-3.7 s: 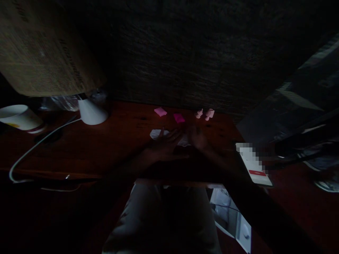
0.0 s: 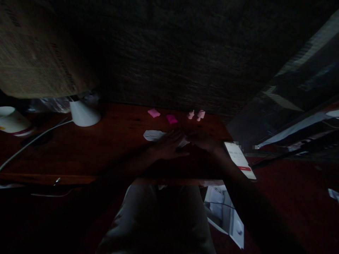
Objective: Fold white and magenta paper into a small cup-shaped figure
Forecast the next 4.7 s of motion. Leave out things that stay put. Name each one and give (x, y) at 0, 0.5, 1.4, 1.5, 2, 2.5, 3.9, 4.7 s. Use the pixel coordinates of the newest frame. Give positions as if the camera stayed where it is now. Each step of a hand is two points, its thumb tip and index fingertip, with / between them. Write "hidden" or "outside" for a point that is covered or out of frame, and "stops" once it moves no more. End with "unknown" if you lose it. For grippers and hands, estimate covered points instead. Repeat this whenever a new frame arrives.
left hand: (189, 154)/(185, 135) (186, 150)/(183, 132) (165, 132)/(160, 132) (166, 130)/(161, 131) (165, 128)/(161, 133) (167, 132)/(164, 133) (172, 125)/(170, 126) (170, 118)/(169, 121)
right hand: (186, 138)/(187, 142) (182, 129)/(187, 136) (178, 134)/(179, 134) (178, 134)/(180, 136) (181, 131)/(180, 133) (182, 128)/(180, 128) (178, 125)/(178, 124) (175, 124)/(176, 124)

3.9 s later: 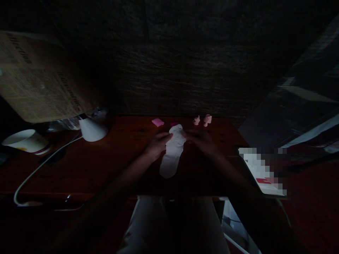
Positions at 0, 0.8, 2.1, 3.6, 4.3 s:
left hand: (176, 135)/(174, 136) (173, 129)/(172, 132) (173, 131)/(173, 132) (172, 131)/(172, 130) (177, 135)/(176, 134)
right hand: (182, 135)/(182, 133) (179, 135)/(180, 134) (181, 139)/(180, 136) (177, 138)/(178, 145) (182, 131)/(179, 125)

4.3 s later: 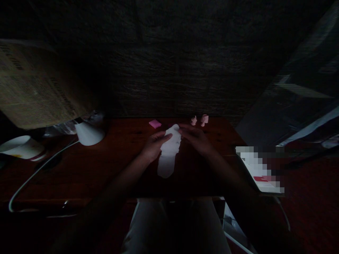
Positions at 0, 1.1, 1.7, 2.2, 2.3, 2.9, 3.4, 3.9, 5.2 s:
white paper strip: (169, 151) (166, 145) (165, 146) (166, 145) (165, 145) (166, 144) (168, 144) (170, 143) (168, 140)
left hand: (173, 136)/(173, 135) (170, 127)/(170, 129) (171, 126)/(170, 128) (169, 124)/(167, 129) (167, 122)/(166, 125) (168, 124)/(167, 126) (170, 126)/(170, 127) (172, 127)/(170, 132) (171, 129)/(169, 131)
right hand: (179, 131)/(175, 126) (170, 127)/(169, 128) (168, 132)/(167, 131) (169, 129)/(169, 128) (170, 129)/(170, 127) (172, 125)/(171, 126) (175, 123)/(174, 123) (180, 119)/(177, 119) (172, 129)/(173, 132)

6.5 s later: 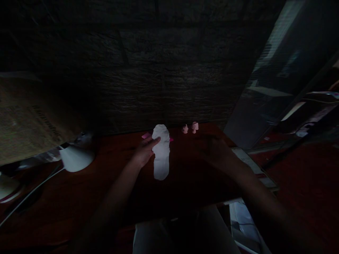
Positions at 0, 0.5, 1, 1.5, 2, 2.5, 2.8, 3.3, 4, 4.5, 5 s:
white paper strip: (162, 152) (164, 152) (164, 144) (169, 142) (171, 140) (163, 131) (161, 135) (160, 144) (159, 145) (160, 149) (160, 150)
left hand: (163, 138)/(162, 136) (165, 139)/(164, 138) (166, 142)/(166, 142) (167, 145)/(168, 144) (168, 145)/(169, 148) (155, 138)/(153, 138) (154, 139)/(152, 141) (152, 141)/(152, 143) (156, 143)/(159, 142) (158, 146)/(161, 148) (159, 145)/(161, 146)
right hand: (194, 145)/(194, 139) (183, 144)/(182, 142) (167, 134)/(169, 137) (169, 131)/(168, 131) (171, 130)/(171, 130) (173, 128)/(176, 121) (170, 136)/(173, 133) (171, 148)/(169, 143) (166, 144)/(159, 139) (166, 144)/(159, 143) (165, 144)/(159, 145)

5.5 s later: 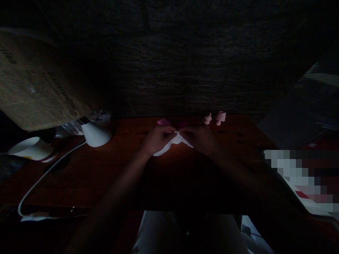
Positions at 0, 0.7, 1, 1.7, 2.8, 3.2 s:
white paper strip: (176, 139) (176, 137) (178, 136) (175, 136) (178, 138) (187, 138)
left hand: (176, 134)/(179, 134) (171, 138)/(170, 142) (172, 136)/(170, 141) (175, 137)/(174, 141) (174, 134)/(171, 143) (183, 137)/(184, 135)
right hand: (182, 134)/(176, 134) (189, 136)/(182, 130) (188, 140)/(182, 131) (181, 135)/(177, 133) (185, 144)/(183, 139) (191, 138)/(188, 137)

